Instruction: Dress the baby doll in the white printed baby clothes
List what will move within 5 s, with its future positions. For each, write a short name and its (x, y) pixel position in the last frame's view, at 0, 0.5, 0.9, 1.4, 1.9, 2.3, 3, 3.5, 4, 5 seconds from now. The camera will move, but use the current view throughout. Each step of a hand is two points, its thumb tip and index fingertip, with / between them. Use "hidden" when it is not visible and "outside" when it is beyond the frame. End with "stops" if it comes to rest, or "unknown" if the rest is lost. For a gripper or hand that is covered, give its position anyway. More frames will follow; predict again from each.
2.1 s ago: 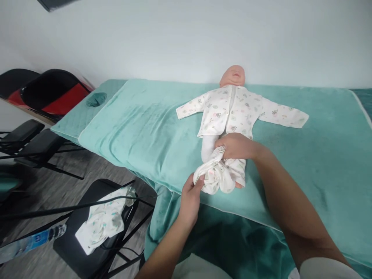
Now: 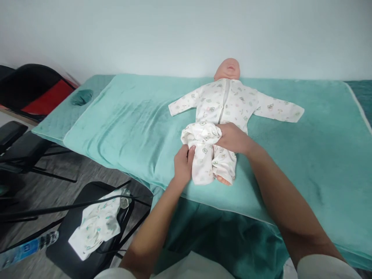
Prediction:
left hand: (195, 147)/(192, 157) (194, 134)/(191, 142) (187, 140)/(188, 154) (205, 122)/(204, 117) (206, 117)/(211, 113) (200, 115)/(197, 111) (168, 118)/(169, 124) (188, 125)/(188, 124) (197, 140)/(195, 137) (195, 142)/(196, 139)
right hand: (207, 141)/(212, 142) (212, 133)/(209, 134) (208, 143)/(206, 136) (219, 125)/(229, 120) (222, 127)/(225, 124) (233, 125)/(230, 119) (292, 139)/(287, 149) (252, 144)/(254, 148) (232, 149)/(234, 144) (235, 147)/(240, 150)

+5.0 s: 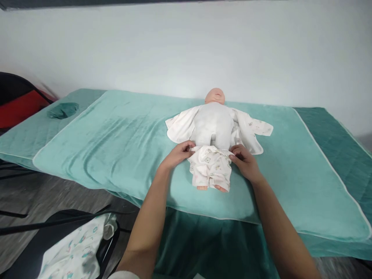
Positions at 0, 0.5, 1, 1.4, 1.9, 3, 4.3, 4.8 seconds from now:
white printed baby pants: (210, 165) (212, 159) (213, 153) stops
left hand: (195, 154)/(195, 151) (195, 142)/(194, 143) (198, 126)/(194, 128) (199, 127)/(197, 131) (199, 141)/(199, 134) (201, 131)/(196, 130) (201, 124)/(203, 126) (202, 126)/(204, 128)
right hand: (230, 156)/(234, 158) (234, 142)/(237, 145) (232, 131)/(234, 135) (228, 139)/(231, 140) (225, 142)/(229, 140) (226, 136)/(230, 133) (229, 134)/(231, 130) (229, 135)/(231, 132)

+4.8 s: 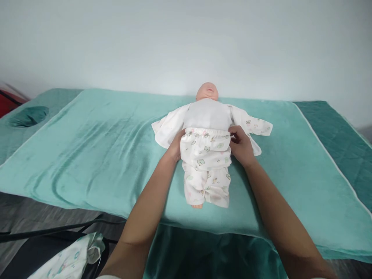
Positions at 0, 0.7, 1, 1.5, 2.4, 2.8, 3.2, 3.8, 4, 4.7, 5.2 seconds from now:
white printed baby pants: (206, 164) (207, 164) (207, 164) (207, 165) (208, 168) (207, 160) (207, 159) (208, 157) (208, 157) stops
left hand: (194, 130)/(196, 133) (195, 131)/(198, 131) (196, 130)/(198, 129) (192, 130)/(191, 131) (200, 139)/(195, 137) (198, 118)/(191, 117) (198, 116)/(195, 119) (200, 108)/(196, 110) (204, 108)/(198, 109) (200, 108)/(200, 107) (191, 116)/(197, 114)
right hand: (225, 140)/(228, 136) (224, 136)/(229, 132) (221, 135)/(224, 129) (226, 135)/(224, 131) (219, 142)/(224, 138) (218, 120)/(224, 122) (216, 116)/(221, 120) (220, 112)/(224, 114) (218, 109)/(219, 112) (221, 108)/(219, 108) (226, 119)/(224, 117)

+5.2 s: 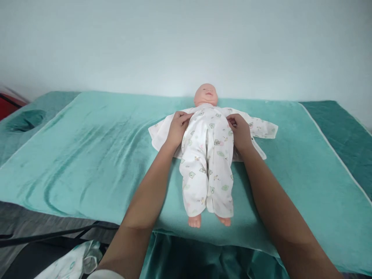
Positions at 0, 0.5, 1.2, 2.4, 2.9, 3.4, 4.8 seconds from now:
left hand: (190, 120)/(196, 118) (187, 130)/(186, 129) (190, 133)/(187, 130) (188, 129)/(187, 128) (185, 127)/(184, 125) unknown
right hand: (227, 122)/(225, 120) (227, 128)/(227, 130) (224, 126)/(225, 130) (221, 128)/(225, 129) (227, 126)/(229, 128) (220, 127)/(220, 127) (218, 126)/(216, 126)

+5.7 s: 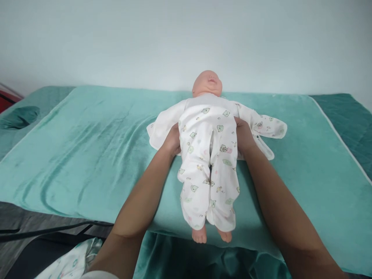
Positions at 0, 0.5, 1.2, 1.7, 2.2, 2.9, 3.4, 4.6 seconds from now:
white printed baby pants: (209, 162) (211, 159) (210, 160) (209, 161) (208, 165) (208, 159) (208, 151) (208, 158)
right hand: (223, 124)/(221, 127) (227, 124)/(225, 127) (230, 121)/(224, 122) (235, 116)/(233, 115) (217, 113)/(220, 114) (222, 107)/(216, 105) (218, 204)/(211, 191) (231, 218)/(229, 213)

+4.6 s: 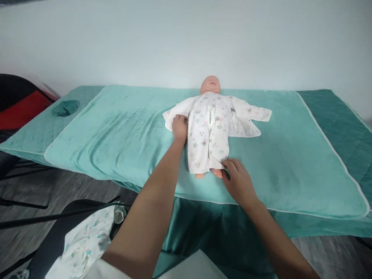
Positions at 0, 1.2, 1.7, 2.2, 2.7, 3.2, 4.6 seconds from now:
left hand: (184, 122)/(188, 122) (184, 122)/(188, 122) (187, 122)/(190, 121) (205, 136)/(204, 125) (201, 133)/(201, 130) (186, 142)/(188, 144) (203, 110)/(198, 117)
right hand: (224, 170)/(222, 166) (204, 176)/(200, 178) (236, 139)/(230, 132) (224, 137)/(221, 135) (219, 139)/(218, 136) (234, 149)/(228, 149) (221, 95)/(221, 99)

